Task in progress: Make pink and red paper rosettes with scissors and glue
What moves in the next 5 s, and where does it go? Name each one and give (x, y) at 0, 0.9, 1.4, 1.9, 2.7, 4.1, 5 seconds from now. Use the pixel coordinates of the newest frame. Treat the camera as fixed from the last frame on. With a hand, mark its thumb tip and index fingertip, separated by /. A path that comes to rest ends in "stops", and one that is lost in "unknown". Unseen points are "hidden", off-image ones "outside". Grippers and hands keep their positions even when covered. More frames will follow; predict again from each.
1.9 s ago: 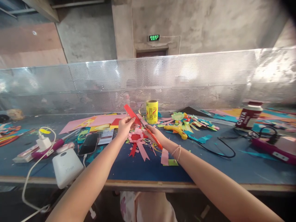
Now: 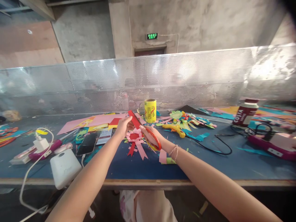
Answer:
red paper strip: (134, 119) (138, 123) (138, 125) (143, 130) (137, 117) (130, 113) (134, 116)
red and yellow scissors: (147, 130) (147, 129) (147, 128) (150, 128) (153, 123) hidden (147, 129)
left hand: (134, 117)/(132, 122) (138, 122)/(135, 125) (140, 124)/(136, 127) (143, 125)/(139, 128) (137, 123)/(136, 117) (133, 116)/(132, 117) (137, 120)/(135, 121)
right hand: (138, 127)/(144, 134) (141, 126)/(145, 139) (142, 124)/(145, 139) (144, 122)/(146, 133) (146, 123)/(148, 123) unknown

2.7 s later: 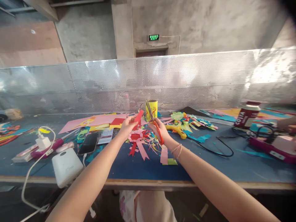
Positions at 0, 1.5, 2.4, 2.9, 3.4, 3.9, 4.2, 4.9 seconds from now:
red paper strip: (138, 117) (132, 113) (136, 117) (137, 119) (139, 120) (141, 123) (144, 126) (135, 120)
red and yellow scissors: (154, 123) hidden (148, 129) (148, 129) (148, 128) (150, 128) (151, 128) (150, 126)
left hand: (138, 123)/(138, 118) (135, 116)/(133, 117) (139, 120)/(136, 121) (140, 122)/(138, 123) (142, 124)/(140, 125) (144, 127)/(142, 127) (147, 131)/(143, 131) (140, 123)/(136, 122)

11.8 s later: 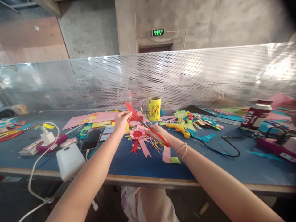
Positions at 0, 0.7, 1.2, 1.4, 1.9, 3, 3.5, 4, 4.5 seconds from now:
red paper strip: (132, 111) (132, 110) (130, 110) (122, 108) (132, 113) (141, 117) stops
red and yellow scissors: (151, 130) (151, 129) (151, 130) (155, 132) (155, 137) stops
left hand: (132, 112)/(130, 112) (132, 113)/(130, 112) (131, 111)/(128, 112) (124, 109)/(122, 111) (133, 114)/(131, 115) (143, 118)/(141, 117) (145, 119)/(143, 120) (145, 120)/(143, 120) (144, 118)/(141, 120)
right hand: (144, 129)/(150, 134) (144, 129)/(151, 134) (144, 129)/(150, 133) (146, 130)/(152, 131) (150, 127)/(151, 127) (146, 125)/(146, 127) (147, 125)/(149, 125) stops

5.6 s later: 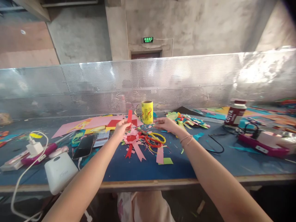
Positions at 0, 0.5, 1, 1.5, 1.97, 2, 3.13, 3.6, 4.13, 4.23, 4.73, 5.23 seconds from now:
red paper strip: (130, 117) (133, 121) (135, 124) (138, 125) (138, 125) (138, 125) (136, 121) (142, 123) (139, 135) (139, 135) (149, 119) (146, 121)
yellow hot glue gun: (170, 130) (168, 128) (170, 124) (158, 114) (157, 114) (157, 114) (166, 125) (169, 127) stops
pink and red paper rosette: (131, 138) (131, 138) (131, 138) (131, 138) (131, 138) (131, 138) (131, 138) (131, 138) (131, 139) (131, 139) (122, 113) (124, 118)
left hand: (132, 123)/(130, 122) (133, 126)/(133, 126) (133, 127)/(135, 127) (135, 127)/(137, 128) (135, 128)/(137, 129) (135, 128)/(137, 128) (137, 126)/(135, 125) (141, 130)/(140, 130) (129, 136)/(127, 137) (129, 136)/(127, 137) (117, 116)/(120, 114) (120, 117)/(118, 116)
right hand: (156, 126)/(154, 124) (163, 131)/(170, 133) (167, 126)/(170, 125) (160, 121)/(162, 119) (159, 120)/(161, 120) (159, 120)/(161, 120) (162, 126)/(166, 124) (141, 126)/(144, 128) (141, 139)/(144, 140) (140, 139)/(143, 141) (148, 121)/(151, 123) (147, 123)/(148, 123)

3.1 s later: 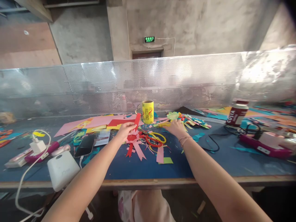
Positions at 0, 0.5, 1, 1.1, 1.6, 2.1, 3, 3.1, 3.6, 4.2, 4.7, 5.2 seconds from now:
red paper strip: (137, 121) (142, 123) (139, 134) (139, 135) (150, 119) (146, 120) (145, 131) (145, 132) (148, 134) (149, 135) (150, 137) (150, 133)
pink and red paper rosette: (132, 138) (132, 138) (132, 138) (132, 138) (123, 113) (125, 118) (133, 125) (133, 125) (133, 125) (134, 125) (136, 125) (139, 124)
left hand: (137, 126)/(136, 125) (142, 130)/(141, 130) (129, 136)/(128, 137) (130, 135)/(128, 137) (118, 116)/(120, 114) (121, 117)/(119, 115) (131, 122)/(128, 119) (131, 122)/(128, 119) (131, 122)/(128, 119) (132, 122)/(129, 120) (134, 122)/(131, 120) (136, 122)/(134, 121)
right hand: (163, 126)/(166, 123) (142, 126)/(144, 128) (141, 138)/(144, 140) (141, 139)/(144, 140) (149, 121)/(151, 123) (147, 123)/(148, 123) (144, 133)/(144, 129) (144, 134)/(142, 128) (144, 133)/(143, 130) (145, 134)/(144, 129) (144, 131)/(143, 128) (143, 128)/(143, 125)

